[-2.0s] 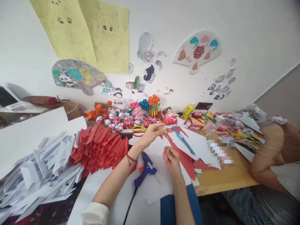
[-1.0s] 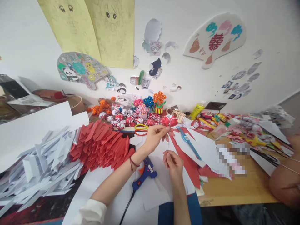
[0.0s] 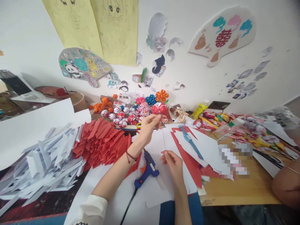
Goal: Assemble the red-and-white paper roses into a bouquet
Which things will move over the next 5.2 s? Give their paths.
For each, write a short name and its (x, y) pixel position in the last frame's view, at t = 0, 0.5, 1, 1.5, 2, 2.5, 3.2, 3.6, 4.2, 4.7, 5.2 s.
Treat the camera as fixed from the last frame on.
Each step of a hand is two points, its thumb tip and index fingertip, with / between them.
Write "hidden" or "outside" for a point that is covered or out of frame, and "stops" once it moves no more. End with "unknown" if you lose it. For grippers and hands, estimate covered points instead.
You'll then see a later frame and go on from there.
red-and-white paper rose on wire stem: (159, 109) (172, 103) (195, 104) (154, 62) (158, 60) (183, 78) (181, 84) (178, 89) (180, 89) (160, 91) (163, 107)
left hand: (161, 115)/(165, 117) (175, 127)/(179, 126) (185, 147)/(185, 149) (158, 116)/(160, 115) (155, 113)/(154, 112) (166, 119)/(168, 121) (167, 122)/(168, 122) (161, 122)/(161, 123) (161, 120)/(165, 121) (161, 120)/(161, 121) (155, 118)/(155, 120)
right hand: (166, 152)/(162, 154) (170, 154)/(166, 158) (176, 153)/(171, 153) (173, 151)/(173, 145) (169, 151)/(168, 147) (168, 151)/(166, 148) (171, 113)/(168, 112) (164, 111)/(161, 112) (163, 109)/(166, 113) (158, 110)/(159, 112) (157, 114)/(154, 115)

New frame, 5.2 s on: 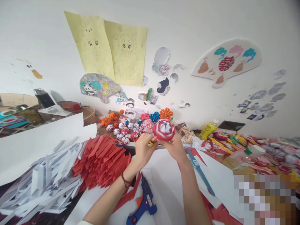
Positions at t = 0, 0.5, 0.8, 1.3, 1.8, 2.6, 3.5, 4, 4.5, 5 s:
red-and-white paper rose on wire stem: (164, 130) (171, 126) (173, 133) (166, 122) (173, 122) (170, 122) (177, 123) (182, 127) (191, 128) (176, 120)
left hand: (156, 141)/(156, 143) (159, 141)/(159, 143) (157, 141)/(162, 145) (161, 143)/(159, 146) (160, 141)/(154, 146) (159, 142)/(164, 144) (162, 143)/(157, 151) (161, 141)/(158, 144) (161, 144)/(163, 150) (164, 145)/(167, 150)
right hand: (157, 138)/(154, 139) (158, 137)/(160, 137) (156, 138)/(162, 139) (158, 138)/(162, 139) (160, 137)/(154, 136) (161, 137)/(165, 140) (164, 138)/(166, 139) (162, 139)/(161, 138) (164, 138)/(168, 140) (165, 137)/(168, 138)

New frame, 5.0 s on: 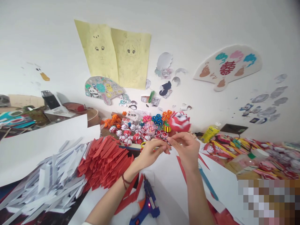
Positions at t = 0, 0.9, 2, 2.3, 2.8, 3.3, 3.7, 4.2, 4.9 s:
blue hot glue gun: (149, 205) (149, 205) (149, 205) (149, 205) (149, 205) (149, 205) (149, 205) (152, 204) (142, 200)
left hand: (167, 147)/(171, 152) (133, 119)/(134, 121) (129, 113)/(140, 99) (154, 134)/(159, 128) (131, 210)/(143, 216) (138, 223)/outside (145, 223)/(143, 215) (147, 221)/(146, 214) (134, 220)/(134, 213)
right hand: (168, 138)/(171, 139) (202, 131)/(199, 134) (263, 170)/(247, 160) (228, 176)/(215, 167) (180, 191)/(175, 195) (177, 194)/(173, 197) (177, 195)/(173, 197) (176, 195)/(173, 197) (178, 196)/(175, 198)

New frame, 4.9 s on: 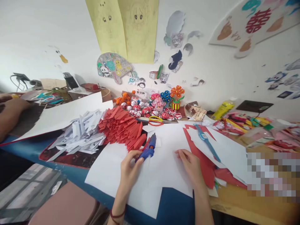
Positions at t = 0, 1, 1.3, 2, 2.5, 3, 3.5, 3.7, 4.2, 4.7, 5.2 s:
blue hot glue gun: (149, 150) (138, 145) (137, 144) (135, 146) (158, 159) (160, 158) (160, 157) (160, 156) (156, 153) (154, 156) (152, 159)
small white paper square: (157, 142) (157, 142) (157, 142) (160, 142) (163, 139) (165, 138) (164, 136) (164, 136) (169, 133) (167, 132) (167, 132)
left hand: (142, 158)/(142, 155) (135, 152)/(141, 156) (134, 151)/(140, 154) (134, 154)/(139, 157) (147, 166)/(151, 157) (145, 164)/(154, 157) (148, 162)/(156, 156) (149, 161)/(155, 157) (145, 161)/(150, 154) (144, 163)/(147, 156) (142, 168)/(146, 160)
right hand: (180, 150)/(177, 153) (178, 152)/(174, 153) (168, 141)/(164, 138) (164, 141)/(166, 140) (165, 137)/(164, 137) (167, 135)/(166, 138) (168, 134)/(167, 137) (168, 134)/(168, 136) (176, 134)/(173, 134) (205, 141)/(202, 137) (172, 138)/(170, 136)

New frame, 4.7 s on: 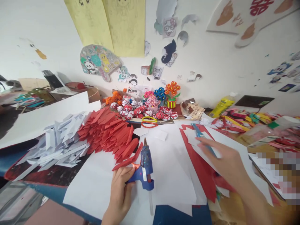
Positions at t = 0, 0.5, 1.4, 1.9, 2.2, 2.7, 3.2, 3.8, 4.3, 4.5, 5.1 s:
blue hot glue gun: (144, 168) (141, 172) (142, 169) (137, 161) (135, 161) (133, 161) (131, 162) (134, 162) (131, 166) (131, 163) (130, 162)
small white paper square: (160, 135) (160, 135) (161, 131) (153, 143) (160, 133) (164, 139) (164, 167) (163, 168) (154, 141) (154, 140) (153, 147)
left hand: (131, 179)/(135, 170) (129, 186)/(133, 176) (130, 184)/(134, 174) (127, 175)/(131, 172) (128, 173)/(130, 169) (125, 174)/(127, 168) (125, 176)/(127, 168) (127, 175)/(129, 169) (123, 176)/(130, 167) (124, 171)/(134, 167) (123, 172)/(133, 168)
right hand: (204, 149)/(201, 142) (167, 143)/(165, 140) (169, 134)/(168, 137) (160, 144)/(160, 148) (167, 137)/(166, 139) (170, 139)/(170, 141) (171, 142)/(171, 142) (170, 167)/(173, 167) (158, 140)/(161, 141) (158, 143)/(160, 144) (160, 146)/(162, 146)

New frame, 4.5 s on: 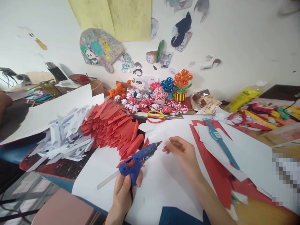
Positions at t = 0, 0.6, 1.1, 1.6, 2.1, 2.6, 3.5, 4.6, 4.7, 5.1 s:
blue hot glue gun: (136, 162) (135, 161) (134, 161) (131, 167) (118, 167) (117, 166) (149, 174) (155, 163) stops
small white paper square: (162, 139) (161, 148) (163, 147) (165, 147) (184, 136) (187, 136) (160, 152) hidden hidden hidden
left hand: (128, 172)/(139, 166) (127, 173)/(138, 167) (129, 172)/(138, 166) (125, 180)/(131, 166) (117, 181)/(127, 178) (116, 180)/(127, 180) (134, 191)/(138, 177) (148, 170)/(149, 161) (147, 172)/(149, 161) (148, 171)/(149, 163)
right hand: (167, 142)/(169, 143) (169, 146)/(171, 146) (170, 146)/(173, 146) (173, 144)/(175, 144) (183, 140)/(179, 146) (185, 141)/(182, 145) (163, 148)/(164, 150) (183, 147)/(178, 141) (182, 148)/(178, 143) (180, 146)/(178, 143)

